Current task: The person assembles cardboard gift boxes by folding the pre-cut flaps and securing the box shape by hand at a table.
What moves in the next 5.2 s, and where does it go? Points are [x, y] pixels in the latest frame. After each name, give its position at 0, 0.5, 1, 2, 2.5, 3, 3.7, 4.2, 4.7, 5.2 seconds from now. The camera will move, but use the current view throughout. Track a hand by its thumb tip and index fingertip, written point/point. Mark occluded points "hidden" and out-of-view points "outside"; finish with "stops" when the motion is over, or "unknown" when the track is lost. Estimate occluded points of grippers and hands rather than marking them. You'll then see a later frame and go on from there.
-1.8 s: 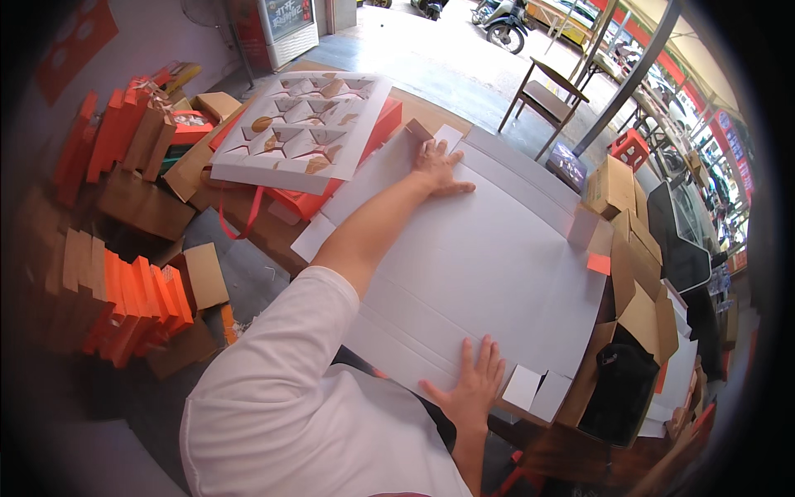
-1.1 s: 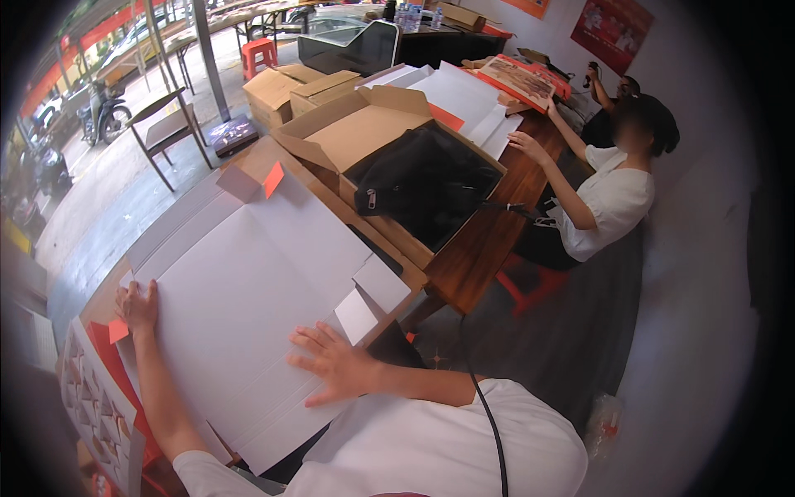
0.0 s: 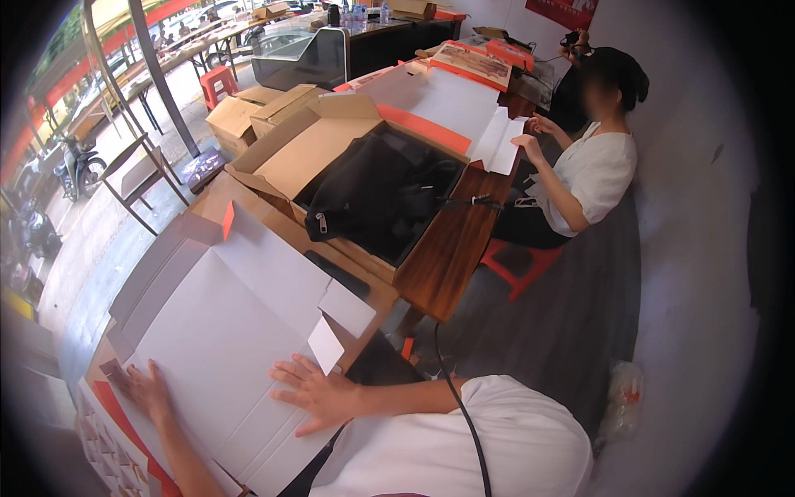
large white flattened box blank: [230, 348] [231, 338] [238, 342] [259, 340] [242, 346] [238, 351] [239, 355] [238, 348] [239, 349] [237, 355]
left hand: [148, 366]/[128, 367] [137, 340]/[116, 342] [133, 344]/[120, 343] [138, 331]/[123, 334] [137, 340]/[123, 340] [137, 339]/[122, 340] [141, 335]/[123, 339] [136, 340]/[120, 342] stops
right hand: [298, 432]/[274, 391] [298, 433]/[274, 391] [302, 430]/[280, 392] [158, 358]/[138, 310] [192, 275]/[198, 229] [194, 274]/[204, 233] [197, 270]/[204, 230] [191, 276]/[196, 239] stops

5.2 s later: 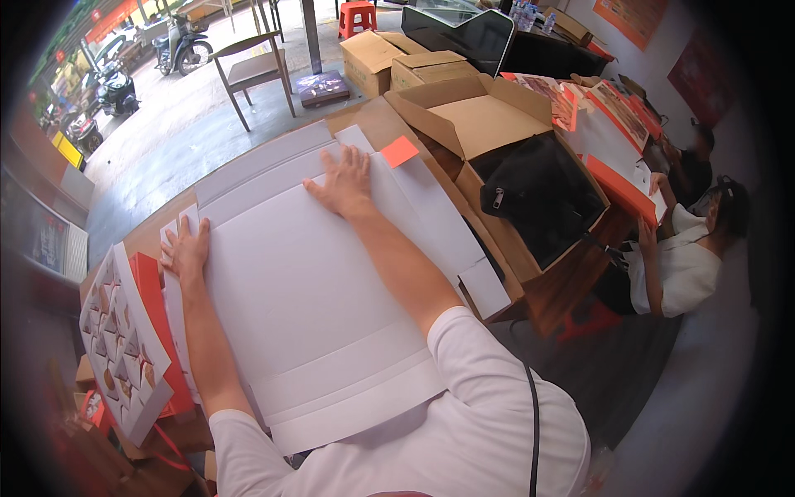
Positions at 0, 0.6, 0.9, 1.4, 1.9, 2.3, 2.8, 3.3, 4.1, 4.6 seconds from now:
large white flattened box blank: [311, 280] [320, 267] [322, 262] [320, 267] [329, 265] [324, 255] [307, 261] stops
white divider tray with red gift bag: [123, 344] [123, 344] [123, 344] [123, 344] [123, 344] [123, 344] [123, 344] [121, 347] [111, 343] [106, 340]
right hand: [308, 183]/[327, 152] [397, 184]/[408, 182] [375, 169]/[382, 131] [363, 166]/[379, 131] [445, 273]/[451, 239] [480, 317]/[485, 292] [467, 341]/[456, 355] [405, 402]/[398, 400] [409, 404]/[401, 400] [408, 427]/[399, 424]

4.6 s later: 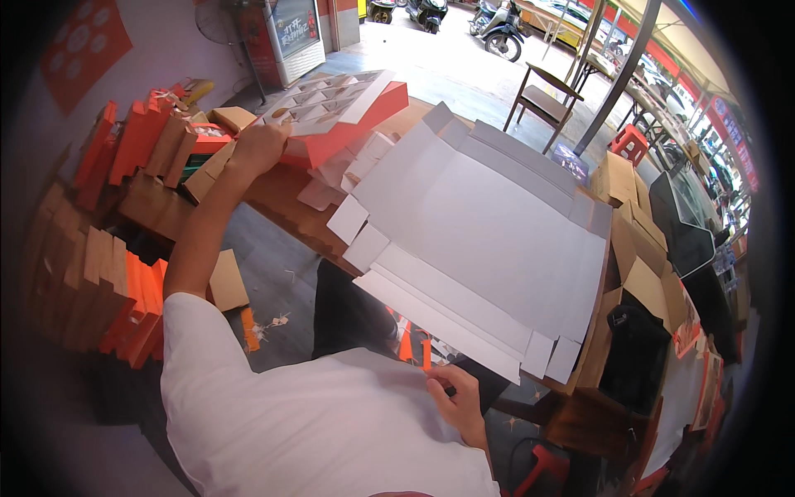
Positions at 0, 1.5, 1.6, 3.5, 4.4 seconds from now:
white divider tray with red gift bag: [329, 109] [349, 122] [349, 122] [323, 128] [328, 128]
left hand: [279, 136]/[282, 134] [312, 185]/[313, 156] [315, 186]/[316, 156] [343, 195]/[331, 169] [330, 210]/[317, 192]
right hand: [431, 382]/[430, 373] [416, 371]/[418, 358] [418, 369]/[421, 357] [510, 375]/[508, 350] [512, 361]/[512, 344]

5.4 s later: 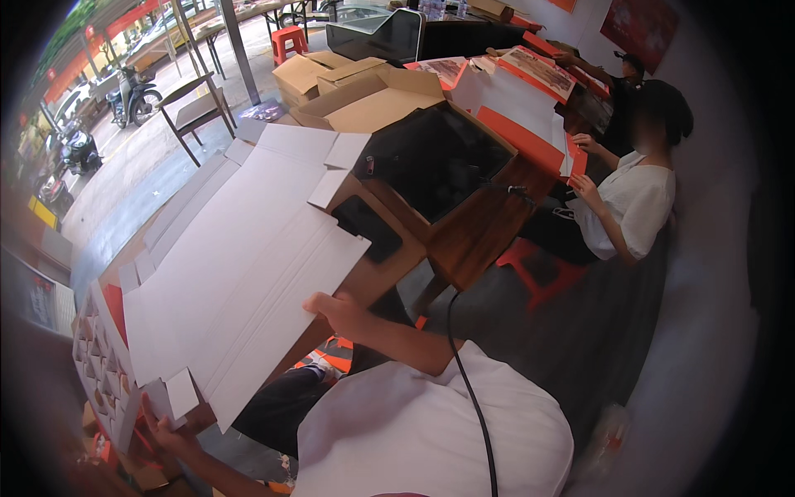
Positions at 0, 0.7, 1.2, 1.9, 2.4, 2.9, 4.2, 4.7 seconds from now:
large white flattened box blank: [236, 267] [336, 171] [380, 139] [362, 136] [355, 136] stops
stack of small flattened white cartons: [155, 347] [155, 347] [155, 347] [155, 347] [155, 347] [155, 347] [151, 352] [149, 374]
left hand: [164, 420]/[143, 393] [193, 325]/[171, 291] [301, 250]/[278, 209] [341, 337]/[310, 291] [147, 426]/[120, 410] [135, 411]/[128, 400] [128, 419]/[114, 403] [129, 421]/[116, 402]
right hand: [303, 302]/[301, 311] [461, 205]/[448, 184] [484, 202]/[518, 186] [478, 239]/[471, 200] [398, 329]/[389, 286] [174, 315]/[184, 316] [146, 331]/[151, 320] [125, 339]/[127, 336]

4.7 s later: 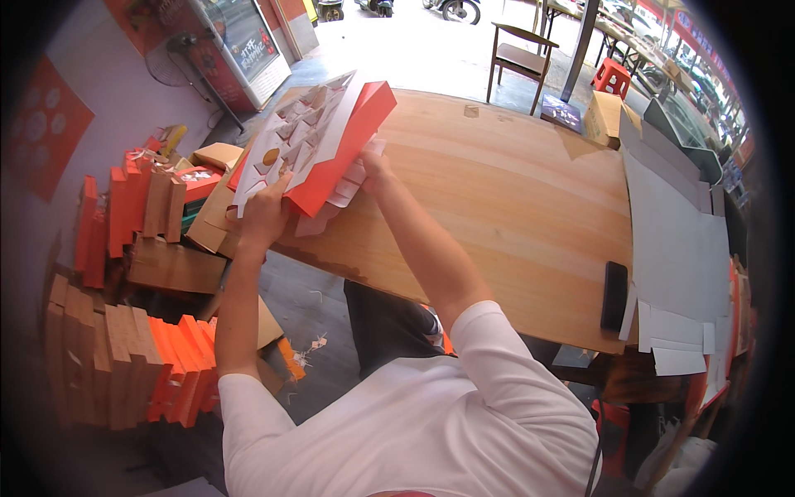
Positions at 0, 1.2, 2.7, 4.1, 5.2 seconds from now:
white divider tray with red gift bag: [304, 139] [376, 102] [731, 210] [681, 243] hidden
stack of small flattened white cartons: [344, 186] [438, 186] [678, 278] hidden hidden
left hand: [285, 195]/[293, 171] [328, 141]/[330, 124] [725, 237]/[728, 236] [351, 291]/[341, 269] [242, 277]/[224, 273]
right hand: [355, 144]/[355, 144] [469, 178]/[465, 171] [700, 304]/[701, 299] [521, 311]/[537, 281] [413, 287]/[418, 257]

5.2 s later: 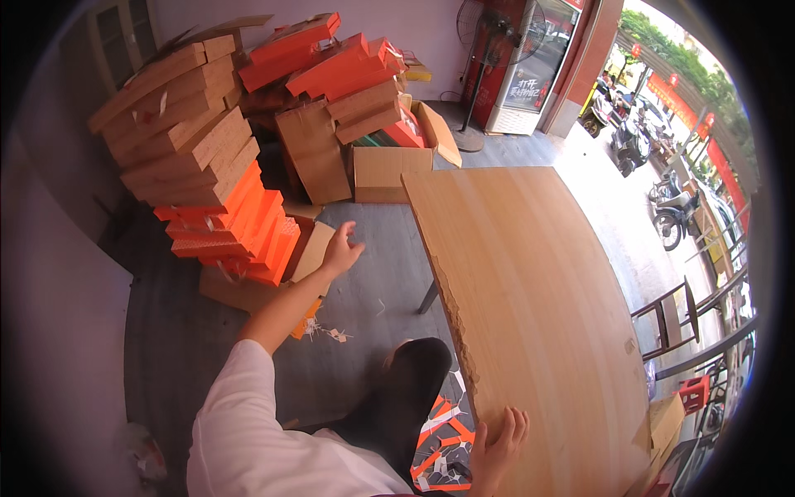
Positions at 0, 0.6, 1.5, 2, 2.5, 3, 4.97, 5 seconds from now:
orange illustrated gift box: [327, 67] [327, 67] [327, 67] [327, 67] [329, 65] [352, 29] [567, 374] [568, 373]
left hand: [363, 245]/[354, 224] [342, 230]/[325, 217] [363, 70]/[355, 45] [342, 71]/[338, 49] [343, 67]/[336, 50] [351, 25]/[334, 11] [545, 299]/[542, 307] [546, 298]/[545, 306]
right hand: [483, 425]/[510, 411] [468, 428]/[509, 413] [445, 339]/[470, 323] [442, 348]/[469, 325] [443, 336]/[466, 316] [450, 334]/[464, 314] [592, 461]/[601, 450] [591, 460]/[603, 451]

